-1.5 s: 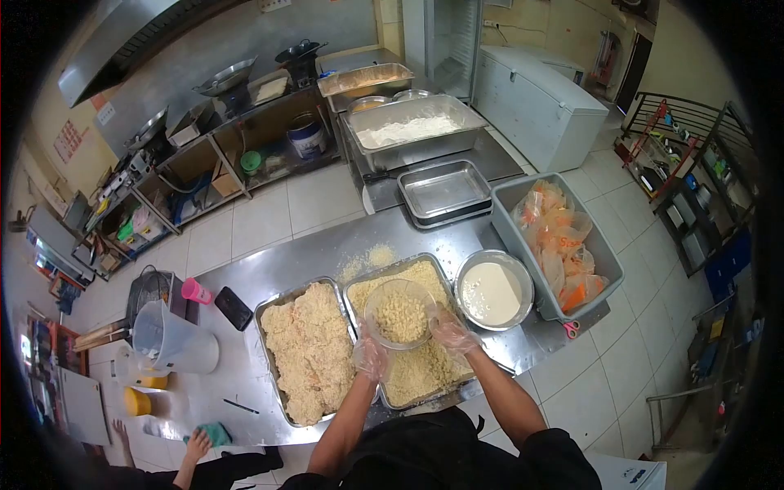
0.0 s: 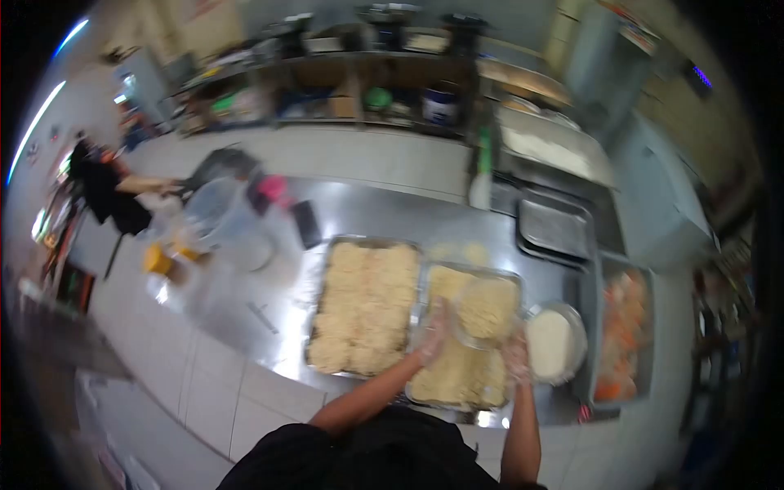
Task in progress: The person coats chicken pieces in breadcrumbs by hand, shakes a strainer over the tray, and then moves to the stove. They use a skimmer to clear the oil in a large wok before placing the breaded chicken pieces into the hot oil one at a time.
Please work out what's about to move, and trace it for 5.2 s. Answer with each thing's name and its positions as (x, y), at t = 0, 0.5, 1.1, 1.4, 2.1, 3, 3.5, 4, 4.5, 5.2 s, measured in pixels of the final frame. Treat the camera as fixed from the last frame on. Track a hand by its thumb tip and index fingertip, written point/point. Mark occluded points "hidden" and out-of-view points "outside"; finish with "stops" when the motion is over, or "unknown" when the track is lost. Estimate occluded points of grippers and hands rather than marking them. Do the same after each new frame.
round wire mesh strainer with handle: (485, 311) (485, 308) (564, 226) (553, 221) (537, 267) (501, 304) stops
left hand: (442, 310)/(446, 302) (441, 310)/(454, 302) (429, 318)/(441, 307) (432, 317)/(444, 312) (461, 301)/(458, 286) (451, 382)/(439, 376) (480, 371)/(485, 352) (501, 308)/(498, 297) (439, 392)/(434, 381) (449, 384)/(444, 377)
right hand: (506, 339)/(512, 323) (508, 338)/(513, 327) (573, 259)/(586, 242) (570, 232)/(570, 210) (554, 302)/(566, 281) (470, 385)/(489, 374) (472, 366)/(487, 351) (528, 314)/(520, 307) (483, 376)/(489, 364) (480, 386)/(486, 369)

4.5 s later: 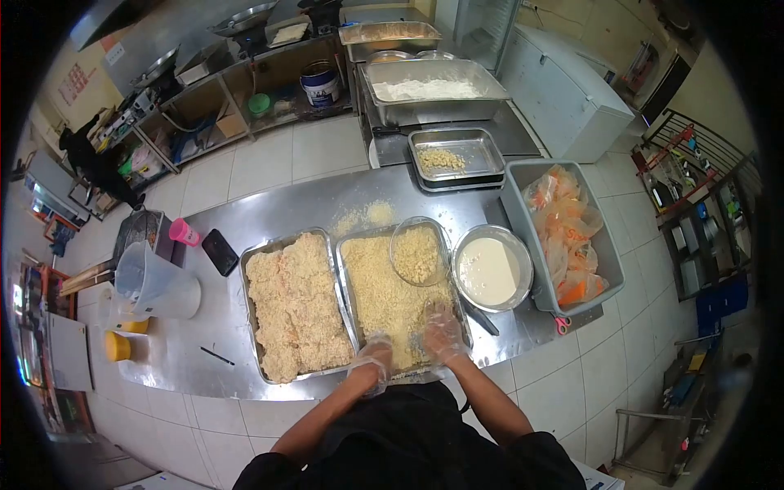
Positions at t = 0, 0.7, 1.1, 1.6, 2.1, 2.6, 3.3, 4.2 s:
left hand: (393, 360)/(385, 351) (399, 348)/(392, 344) (405, 351)/(405, 343) (400, 272)/(396, 250) (366, 266)/(369, 253) (386, 308)/(383, 301) (395, 311)/(393, 299) (370, 294)/(358, 284)
right hand: (428, 329)/(429, 314) (431, 339)/(431, 320) (410, 347)/(413, 319) (425, 265)/(427, 237) (429, 312)/(430, 293) (430, 324)/(428, 302) (424, 331)/(425, 310) (358, 302)/(359, 283)

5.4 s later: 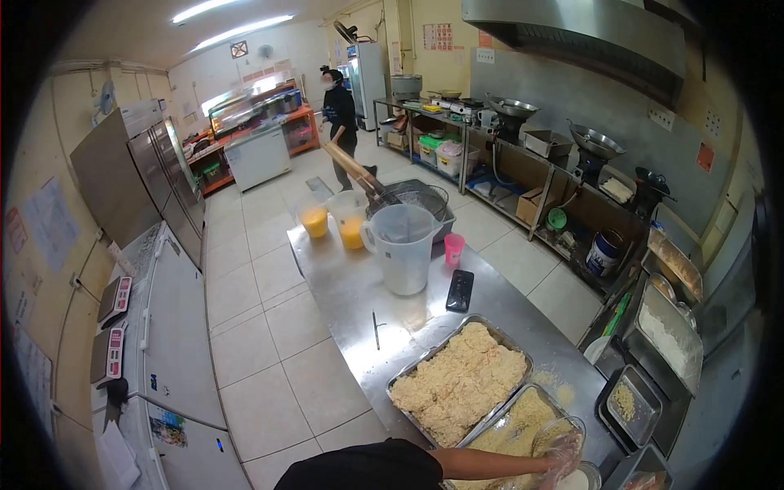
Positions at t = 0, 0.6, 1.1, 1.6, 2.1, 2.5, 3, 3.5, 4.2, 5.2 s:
round wire mesh strainer with handle: (559, 443) (559, 443) (559, 443) (559, 443) (549, 441) (540, 450) (532, 449) (519, 448) (517, 451) (525, 449)
left hand: (568, 455)/(574, 445) (572, 454)/(579, 443) (573, 431)/(576, 428) (527, 452)/(528, 447) (528, 446)/(522, 452) (520, 427)/(522, 441) (524, 416)/(535, 436) (522, 414)/(529, 434) (524, 419)/(529, 434) (523, 427)/(532, 433)
right hand: (531, 423)/(539, 417) (581, 439)/(580, 433) (565, 466)/(567, 463) (558, 475)/(570, 477) (534, 486)/(543, 484) (525, 478)/(520, 480) (516, 479)/(515, 478) (519, 478)/(519, 476) (525, 480)/(517, 484) (536, 477)/(527, 479)

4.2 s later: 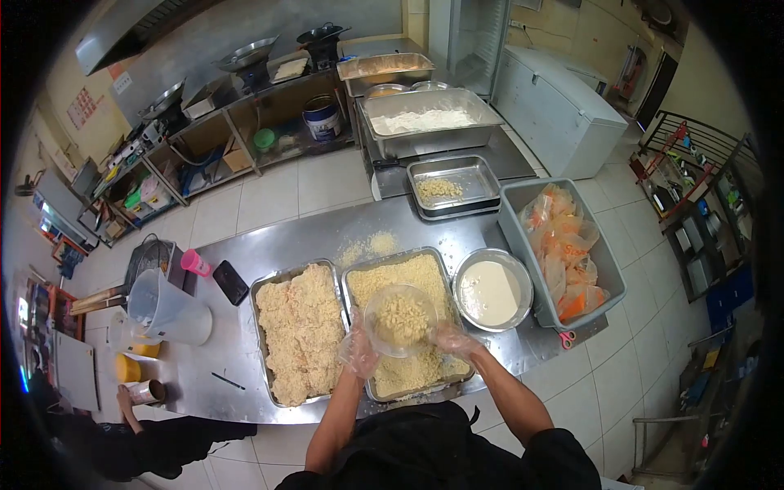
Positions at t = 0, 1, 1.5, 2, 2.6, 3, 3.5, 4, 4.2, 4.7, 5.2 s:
round wire mesh strainer with handle: (401, 321) (401, 315) (405, 306) (420, 267) (455, 179) (457, 175) (415, 276) stops
left hand: (354, 312)/(381, 309) (361, 318)/(380, 307) (363, 315)/(377, 308) (358, 317)/(373, 308) (356, 331)/(375, 326) (363, 325)/(379, 320) (385, 334)/(379, 327) (394, 385)/(386, 385) (401, 386)/(395, 387) (413, 324)/(415, 307) (369, 289)/(371, 274)
right hand: (435, 330)/(437, 338) (436, 322)/(435, 328) (434, 323)/(433, 327) (459, 281)/(451, 280) (475, 178)/(473, 159) (476, 195)/(487, 177) (436, 300)/(434, 294) (436, 367)/(446, 349) (419, 378)/(424, 362) (425, 321)/(420, 298) (434, 309)/(430, 288)

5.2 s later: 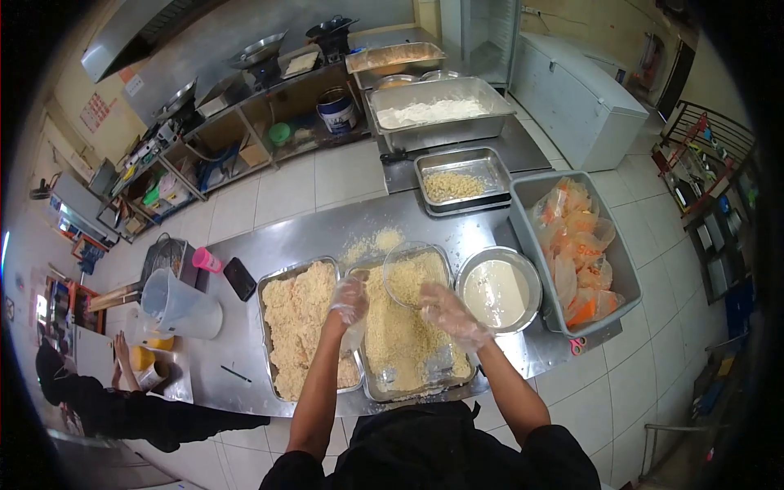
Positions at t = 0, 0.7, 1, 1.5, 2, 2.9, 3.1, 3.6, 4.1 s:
round wire mesh strainer with handle: (415, 274) (415, 274) (415, 274) (415, 274) (415, 274) (407, 295) (408, 302) (394, 316) (401, 304)
left hand: (366, 290)/(368, 275) (367, 300)/(371, 296) (360, 295)/(366, 291) (409, 273)/(402, 258) (377, 306)/(384, 299) (347, 325)/(365, 314) (344, 318)/(370, 305) stops
right hand: (426, 315)/(425, 292) (361, 291)/(369, 274) (357, 297)/(367, 280) (405, 286)/(405, 266) (431, 306)/(434, 297) (440, 319)/(446, 299) (435, 329)/(433, 315) stops

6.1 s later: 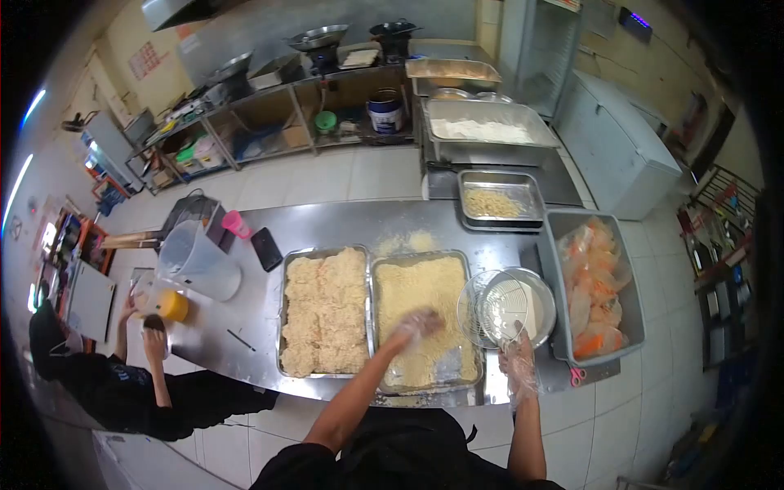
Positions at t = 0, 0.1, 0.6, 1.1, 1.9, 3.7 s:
round wire mesh strainer with handle: (500, 314) (499, 317) (469, 327) (412, 345) (340, 382) hidden
left hand: (424, 317)/(435, 313) (415, 295)/(424, 291) (409, 334)/(425, 336) (317, 418)/(325, 405) outside (104, 344)/(106, 343)
right hand: (506, 345)/(517, 325) (509, 352)/(521, 332) (487, 363)/(498, 341) (442, 365)/(443, 357) (274, 472)/(278, 469) (136, 345)/(139, 344)

